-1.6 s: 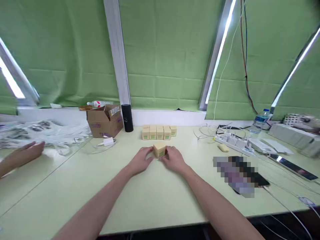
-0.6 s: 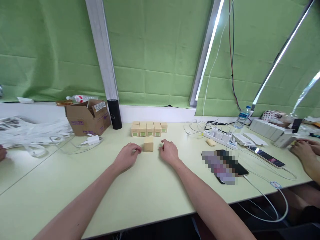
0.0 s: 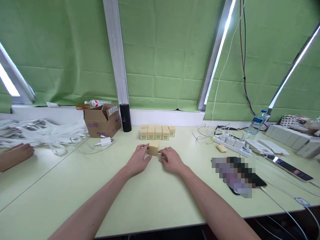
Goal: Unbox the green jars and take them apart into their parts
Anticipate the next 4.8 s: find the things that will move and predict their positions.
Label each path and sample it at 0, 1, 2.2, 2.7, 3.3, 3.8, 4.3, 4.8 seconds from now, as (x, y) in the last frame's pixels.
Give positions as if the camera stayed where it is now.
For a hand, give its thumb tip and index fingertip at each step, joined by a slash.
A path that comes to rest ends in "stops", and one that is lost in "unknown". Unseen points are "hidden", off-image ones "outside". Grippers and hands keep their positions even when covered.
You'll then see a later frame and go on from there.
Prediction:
small tan carton with green label: (154, 149) (156, 148) (159, 153) (160, 153) (159, 151) stops
left hand: (150, 156)/(149, 145) (154, 153)/(153, 145) (156, 159)/(158, 152) (157, 158)/(158, 151) (155, 157)/(155, 149) (155, 156)/(156, 150) (155, 155)/(155, 145) (154, 156)/(156, 142)
right hand: (162, 160)/(159, 154) (158, 152)/(158, 141) (162, 158)/(161, 142) (163, 157)/(162, 142) (171, 148)/(167, 139) (171, 150)/(162, 145) (170, 153)/(160, 145) (168, 150)/(160, 145)

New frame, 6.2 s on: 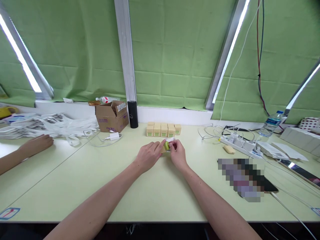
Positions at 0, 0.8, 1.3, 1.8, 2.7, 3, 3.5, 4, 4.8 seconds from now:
small tan carton with green label: (165, 147) (158, 141) (151, 137) (151, 139) (165, 139) stops
green jar base: (167, 145) (181, 140) (173, 148) (172, 149) hidden hidden hidden hidden hidden
left hand: (160, 152)/(165, 141) (156, 147)/(155, 133) (146, 138)/(152, 135) (147, 139)/(154, 134) (159, 147)/(159, 136) (161, 147)/(161, 137) (161, 147)/(160, 138) (160, 152)/(160, 139) (162, 148)/(160, 142)
right hand: (171, 144)/(171, 145) (180, 137)/(182, 141) (177, 145)/(175, 146) (175, 143)/(173, 141) (169, 141)/(168, 142) (168, 142)/(168, 142) (165, 143)/(167, 141) (168, 141)/(168, 142) (167, 141)/(166, 142)

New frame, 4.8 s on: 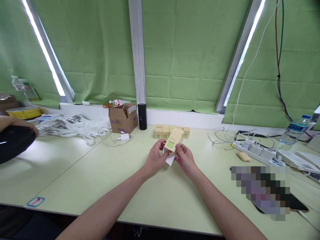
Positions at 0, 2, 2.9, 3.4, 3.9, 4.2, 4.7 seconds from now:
small tan carton with green label: (173, 141) hidden (148, 146) (147, 141) (149, 145) stops
green jar base: hidden (182, 151) (182, 151) (182, 151) (180, 146) (185, 144) (177, 148)
clear plastic cover with yellow sticker: hidden hidden (181, 154) (181, 155) (180, 152) (185, 149) (182, 150)
right hand: (177, 144)/(174, 145) (165, 161)/(166, 160) (189, 143)/(188, 141) (182, 158)/(184, 149) (184, 148)/(179, 148) (190, 146)/(183, 146) (180, 152)/(181, 143)

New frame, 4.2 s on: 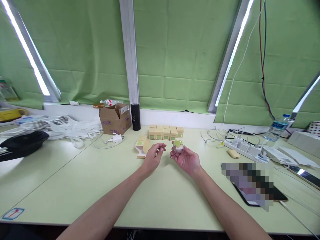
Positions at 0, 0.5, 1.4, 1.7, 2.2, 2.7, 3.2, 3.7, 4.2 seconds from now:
green jar base: (178, 144) (171, 149) (170, 150) (166, 152) (161, 148) (157, 146) stops
clear plastic cover with yellow sticker: (178, 149) (175, 151) (170, 154) (169, 155) (168, 154) (173, 151) (180, 144) (192, 141) (192, 151)
white inner jar cup: (178, 149) hidden hidden hidden (165, 149) (161, 146) stops
left hand: (163, 148)/(166, 147) (165, 148)/(166, 146) (164, 149)/(166, 151) (164, 147)/(162, 150) (160, 142)/(157, 146) (155, 142)/(154, 146) stops
right hand: (182, 146)/(176, 146) (173, 152)/(174, 143) (171, 156)/(174, 143) (168, 156)/(170, 148) (169, 154)/(171, 148) (173, 156)/(174, 146) (179, 147)/(182, 140) (192, 143)/(193, 144) (198, 156)/(194, 154)

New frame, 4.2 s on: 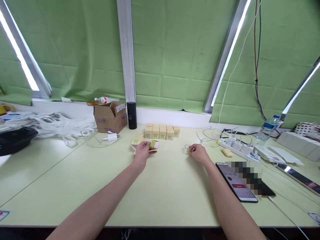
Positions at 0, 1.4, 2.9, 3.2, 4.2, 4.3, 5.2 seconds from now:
green jar base: (153, 144) (160, 152) (163, 149) stops
white inner jar cup: (157, 145) (164, 152) hidden hidden (167, 151) (167, 151) (165, 150)
left hand: (150, 142)/(150, 144) (162, 150)/(162, 153) (160, 142)/(163, 153) (160, 141)/(163, 155) (166, 151)/(165, 147) (166, 151)/(166, 146) (163, 150)/(168, 150)
right hand: (194, 155)/(190, 153) (165, 158)/(164, 148) (166, 155)/(165, 146) (165, 153)/(165, 145) (168, 153)/(165, 145) stops

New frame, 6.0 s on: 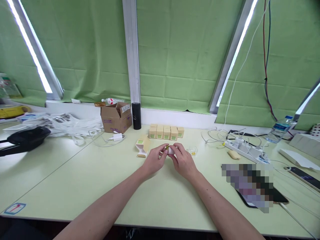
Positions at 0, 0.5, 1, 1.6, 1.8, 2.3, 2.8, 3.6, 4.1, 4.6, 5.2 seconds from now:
white inner jar cup: (170, 151) (170, 150) (172, 149) (177, 144) (186, 141) (184, 142) (185, 142) (182, 150) hidden hidden hidden
left hand: (168, 150)/(171, 145) (167, 152)/(172, 149) (169, 152)/(172, 149) (168, 154)/(168, 147) (166, 151)/(165, 144) (165, 150)/(164, 143) (165, 150)/(164, 143) (165, 150)/(165, 141) (166, 149)/(164, 138) (165, 145)/(167, 149) (164, 146)/(168, 161)
right hand: (172, 154)/(169, 146) (173, 153)/(169, 147) (173, 152)/(171, 146) (180, 144)/(178, 141) (190, 139)/(184, 140) (186, 142)/(184, 138) (186, 145)/(187, 138) (187, 151)/(182, 142) (176, 152)/(173, 145) (171, 157)/(172, 142) (171, 155)/(172, 144)

